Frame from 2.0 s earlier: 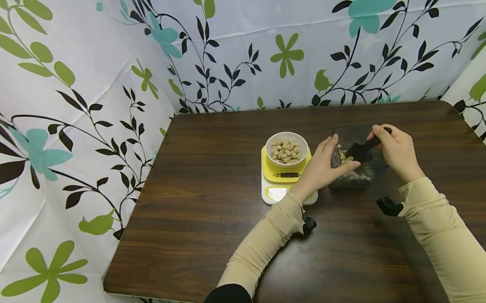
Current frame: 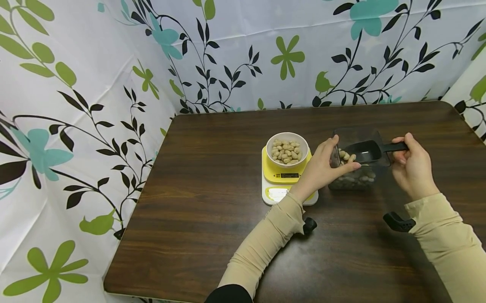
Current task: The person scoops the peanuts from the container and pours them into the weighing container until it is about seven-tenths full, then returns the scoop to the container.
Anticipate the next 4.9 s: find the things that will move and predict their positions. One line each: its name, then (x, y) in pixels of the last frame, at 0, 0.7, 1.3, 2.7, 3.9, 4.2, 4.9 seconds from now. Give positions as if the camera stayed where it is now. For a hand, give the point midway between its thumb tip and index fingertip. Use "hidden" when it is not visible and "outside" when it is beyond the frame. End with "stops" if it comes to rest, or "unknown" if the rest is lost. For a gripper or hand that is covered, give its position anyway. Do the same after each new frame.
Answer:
black plastic scoop: (369, 151) (368, 149) (372, 147) (326, 123) (318, 135) (318, 136) (350, 117)
scoopful of peanuts: (346, 157) (347, 152) (351, 148) (304, 129) hidden hidden hidden
left hand: (343, 149) (342, 149) (341, 149) (281, 140) unknown
right hand: (397, 138) (395, 141) (401, 139) (348, 108) (335, 116) (334, 115) (383, 99)

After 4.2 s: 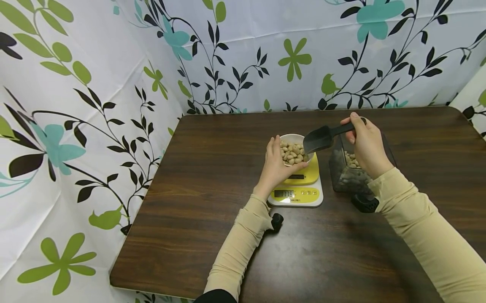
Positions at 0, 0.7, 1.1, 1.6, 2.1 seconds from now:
black plastic scoop: (325, 136) (357, 118) (380, 129) (369, 148) (365, 156)
left hand: (287, 148) (319, 136) (345, 147) (347, 152) (348, 154)
right hand: (342, 116) (391, 101) (423, 113) (397, 129) (392, 133)

